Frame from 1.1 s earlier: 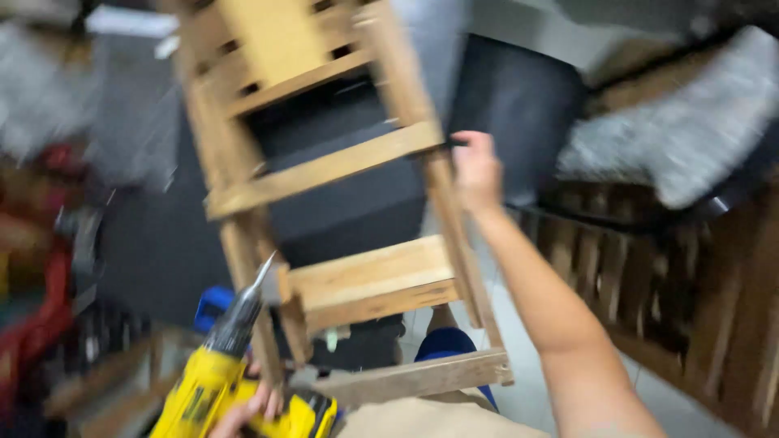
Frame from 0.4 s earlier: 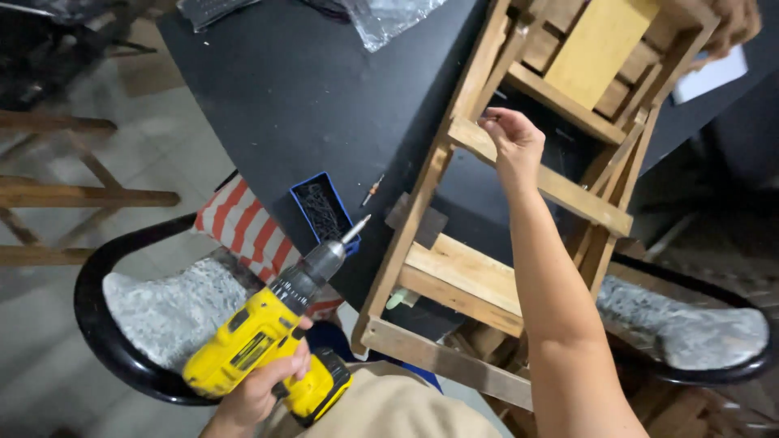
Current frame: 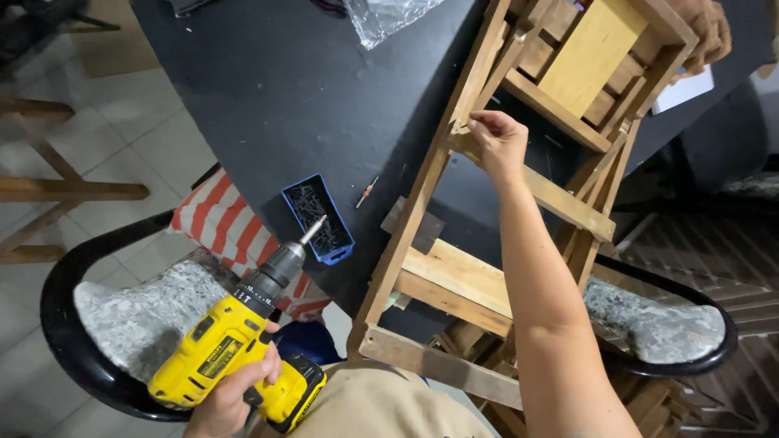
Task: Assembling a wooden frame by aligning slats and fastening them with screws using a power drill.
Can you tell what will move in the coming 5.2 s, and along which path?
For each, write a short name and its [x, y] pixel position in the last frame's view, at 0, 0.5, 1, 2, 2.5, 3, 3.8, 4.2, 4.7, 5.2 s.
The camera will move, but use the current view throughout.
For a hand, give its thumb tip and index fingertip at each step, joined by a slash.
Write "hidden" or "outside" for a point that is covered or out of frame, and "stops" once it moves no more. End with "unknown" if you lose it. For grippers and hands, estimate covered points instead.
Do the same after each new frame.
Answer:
yellow cordless drill: [234, 341] [258, 334] [368, 154] [539, 75] [541, 74] [540, 70] [541, 83] stops
small dark screw: [469, 122] [449, 132] [420, 128] [402, 120] [459, 128] hidden hidden hidden hidden hidden
left hand: [271, 354]/[274, 327] [295, 349]/[297, 322] [400, 190]/[356, 173] [525, 117]/[500, 112] [528, 112]/[508, 106] [523, 110]/[508, 101] [523, 117]/[508, 113] [520, 115]/[506, 111] [528, 120]/[508, 114] [526, 122]/[505, 115]
right hand: [468, 121]/[470, 117] [459, 130]/[460, 128] [441, 128]/[448, 127] [442, 126]/[444, 126] [425, 149]/[445, 125] stops

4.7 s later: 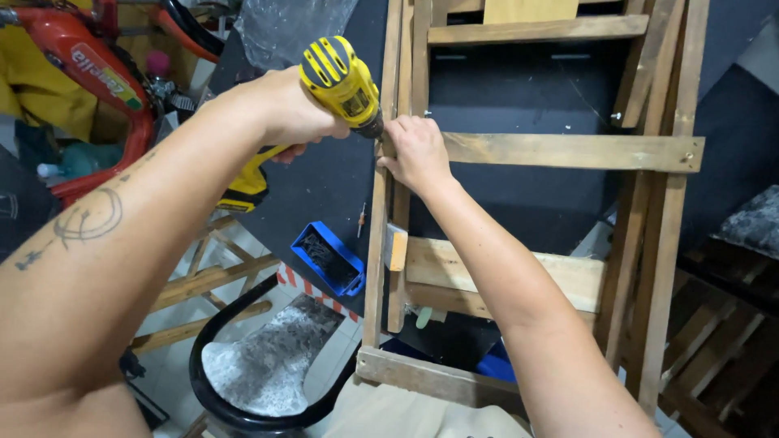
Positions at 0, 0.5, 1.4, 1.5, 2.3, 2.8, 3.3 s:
yellow cordless drill: [336, 90] [332, 91] [332, 99] [324, 106] [204, 389] [239, 369] [309, 406]
left hand: [342, 133]/[330, 135] [340, 136]/[328, 137] [330, 143]/[320, 147] [322, 150]/[308, 155] [227, 399]/[236, 380] [260, 388]/[261, 388] [337, 432]/outside
right hand: [380, 165]/[387, 133] [381, 165]/[387, 133] [382, 162]/[388, 129] [381, 162]/[388, 131] [425, 215]/[433, 208] [497, 320]/[504, 315] [599, 383]/[601, 378]

